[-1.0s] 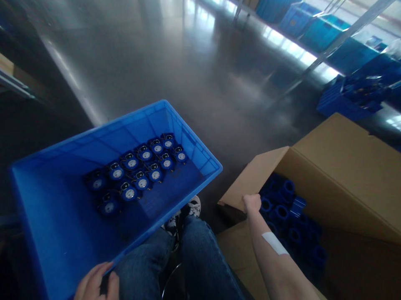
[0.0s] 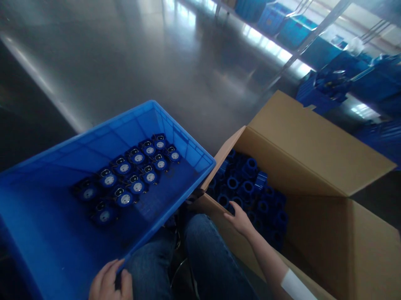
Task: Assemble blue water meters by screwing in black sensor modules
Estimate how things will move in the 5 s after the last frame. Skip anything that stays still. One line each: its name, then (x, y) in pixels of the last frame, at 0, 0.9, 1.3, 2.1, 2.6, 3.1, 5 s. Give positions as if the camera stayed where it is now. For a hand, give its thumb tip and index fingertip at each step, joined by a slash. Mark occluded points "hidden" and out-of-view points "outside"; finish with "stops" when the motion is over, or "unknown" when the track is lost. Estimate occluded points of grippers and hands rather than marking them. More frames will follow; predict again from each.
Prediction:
large cardboard box: (288, 200) (287, 212) (271, 191) stops
blue plastic meter housing: hidden (219, 168) (219, 168) (226, 171) (238, 170) (238, 170) hidden
bunch of blue meter housings: hidden hidden hidden hidden hidden (218, 180) (238, 182)
bunch of blue meter housings: hidden hidden hidden hidden hidden (244, 196) (265, 199)
right hand: (226, 215)/(229, 203) (254, 239)/(255, 236) (252, 209)/(251, 211) (235, 187)/(239, 192) (235, 188)/(238, 192) (235, 201)/(238, 189) (269, 199)/(263, 192)

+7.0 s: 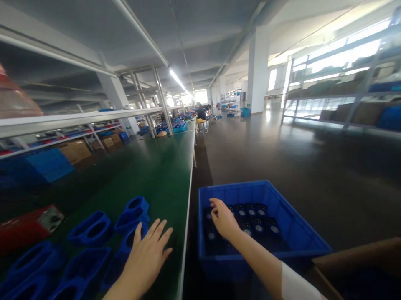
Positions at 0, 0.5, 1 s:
right hand: (215, 214)/(209, 201) outside outside

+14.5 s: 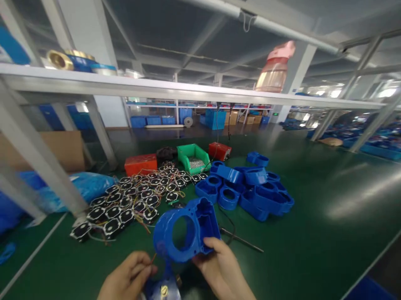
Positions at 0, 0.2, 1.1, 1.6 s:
blue plastic meter housing: (187, 231) (180, 242) (153, 267) (144, 268)
left hand: (156, 261)/(152, 267) (153, 262)/(156, 266) (150, 258)/(148, 270) (135, 260)/(136, 259)
right hand: (205, 238)/(202, 232) (196, 241)/(193, 238) (175, 259)/(172, 260) (168, 261)/(166, 262)

